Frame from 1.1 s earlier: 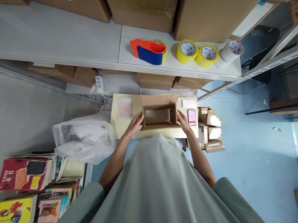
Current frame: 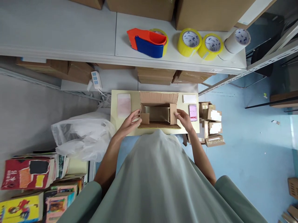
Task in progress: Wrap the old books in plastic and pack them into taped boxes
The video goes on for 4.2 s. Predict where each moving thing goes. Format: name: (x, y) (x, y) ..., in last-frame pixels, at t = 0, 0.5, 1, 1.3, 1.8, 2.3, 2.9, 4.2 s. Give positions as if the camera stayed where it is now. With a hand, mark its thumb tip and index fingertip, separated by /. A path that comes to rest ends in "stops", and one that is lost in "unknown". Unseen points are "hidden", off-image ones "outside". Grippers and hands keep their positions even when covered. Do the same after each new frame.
left hand: (142, 120)/(141, 110) (148, 122)/(143, 117) (145, 117)/(140, 114) (144, 118)/(137, 106) (146, 116)/(145, 108) (148, 115)/(145, 107) (144, 113)/(140, 108) (111, 70)/(117, 60)
right hand: (175, 113)/(175, 110) (174, 112)/(175, 108) (180, 100)/(179, 94) (176, 108)/(174, 108) (176, 112)/(175, 106) (173, 112)/(173, 107) (172, 113)/(173, 108) (139, 46)/(154, 40)

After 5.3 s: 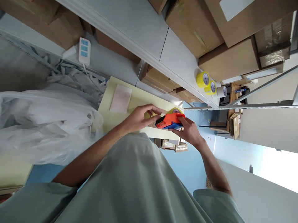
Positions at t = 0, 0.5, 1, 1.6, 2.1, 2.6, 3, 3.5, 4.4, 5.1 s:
small cardboard box: (154, 120) (154, 120) (154, 120) (154, 120) (159, 119) (160, 119) (162, 120) (165, 119) (162, 119) (162, 119)
orange and blue tape dispenser: (171, 120) (165, 128) (177, 127) (167, 119) (169, 121) (175, 124) (172, 123) (172, 121) (189, 126) (179, 125)
left hand: (162, 116)/(161, 115) (158, 120)/(153, 122) (148, 116)/(145, 117) (149, 113)/(149, 116) (152, 122)/(153, 109) (154, 121)/(156, 112) (155, 123)/(156, 114) (159, 115)/(153, 114) (147, 113)/(145, 111) (147, 113)/(145, 112)
right hand: (168, 129)/(173, 117) (164, 132)/(170, 131) (175, 129)/(187, 132) (162, 118)/(178, 123) (164, 120)/(179, 125) (171, 124)/(183, 128) (172, 124)/(177, 125) (173, 122)/(175, 121) (189, 126)/(193, 128) (180, 126)/(181, 127)

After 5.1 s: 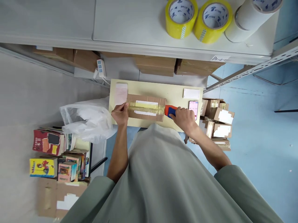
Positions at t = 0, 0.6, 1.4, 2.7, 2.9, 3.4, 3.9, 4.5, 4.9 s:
small cardboard box: (146, 108) (146, 108) (146, 108) (148, 108) (148, 109) (150, 97) (152, 105) (150, 98) (149, 104)
orange and blue tape dispenser: (173, 112) (176, 113) (121, 8) (127, 22) stops
left hand: (126, 104)/(127, 103) (125, 102)/(124, 100) (99, 45)/(108, 41) (138, 106)/(131, 107) (133, 105)/(129, 109) (133, 112)/(131, 113) (130, 111)/(132, 105) (126, 101)/(127, 96) (132, 106)/(131, 106)
right hand: (171, 115)/(178, 116) (174, 116)/(181, 118) (128, 27)/(129, 9) (158, 108)/(165, 113) (162, 109)/(166, 114) (164, 114)/(166, 117) (170, 110)/(172, 107) (171, 105)/(170, 103) (167, 109)/(168, 109)

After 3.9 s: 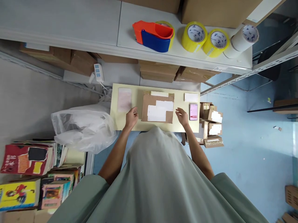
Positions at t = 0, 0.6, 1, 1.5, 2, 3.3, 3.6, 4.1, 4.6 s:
small cardboard box: (158, 107) (160, 100) (159, 105) stops
pink book wrapped in white plastic: (124, 100) (124, 100) (124, 100) (124, 100) (124, 100) hidden (126, 96) (156, 110) (172, 108)
left hand: (137, 114)/(138, 108) (137, 103)/(137, 99) (142, 108)/(140, 109) (131, 110)/(130, 109) (133, 109)/(131, 107) unknown
right hand: (176, 111)/(176, 108) (182, 105)/(178, 104) (178, 109)/(176, 110) (183, 107)/(181, 111) (183, 107)/(182, 111) (173, 112)/(174, 114) (151, 107)/(153, 106) (162, 111)/(159, 111) (172, 114)/(170, 111)

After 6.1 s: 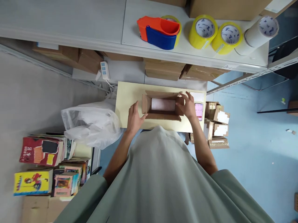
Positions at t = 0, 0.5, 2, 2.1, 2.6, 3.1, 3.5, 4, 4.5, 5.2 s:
orange and blue tape dispenser: (160, 33) (160, 33) (160, 33) (160, 33) (160, 33) (160, 33) (161, 34) (146, 92) (139, 106) (139, 115)
left hand: (146, 113)/(139, 100) (154, 116)/(150, 102) (145, 106)/(144, 103) (145, 106)/(144, 103) (145, 107)/(145, 103) (138, 84)/(143, 82) (114, 76)/(121, 77) (101, 97)/(106, 89) (106, 103)/(111, 101) (122, 107)/(130, 112)

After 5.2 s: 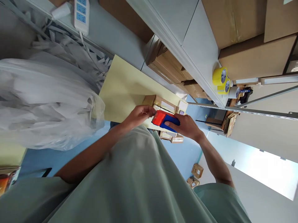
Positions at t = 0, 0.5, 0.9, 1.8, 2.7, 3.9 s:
small cardboard box: (160, 105) (160, 105) (160, 105) (159, 109) (162, 111) (166, 114)
orange and blue tape dispenser: (166, 121) (187, 123) (179, 112) (170, 111) (178, 115) (179, 120)
left hand: (158, 111)/(154, 114) (153, 104)/(151, 107) (151, 99)/(148, 103) (150, 110)/(150, 100) (155, 113)/(158, 104) (158, 104)/(152, 105)
right hand: (164, 122)/(172, 123) (179, 122)/(193, 129) (173, 110)/(188, 119) (164, 108)/(178, 115) (173, 113)/(183, 117) (180, 120)/(180, 119)

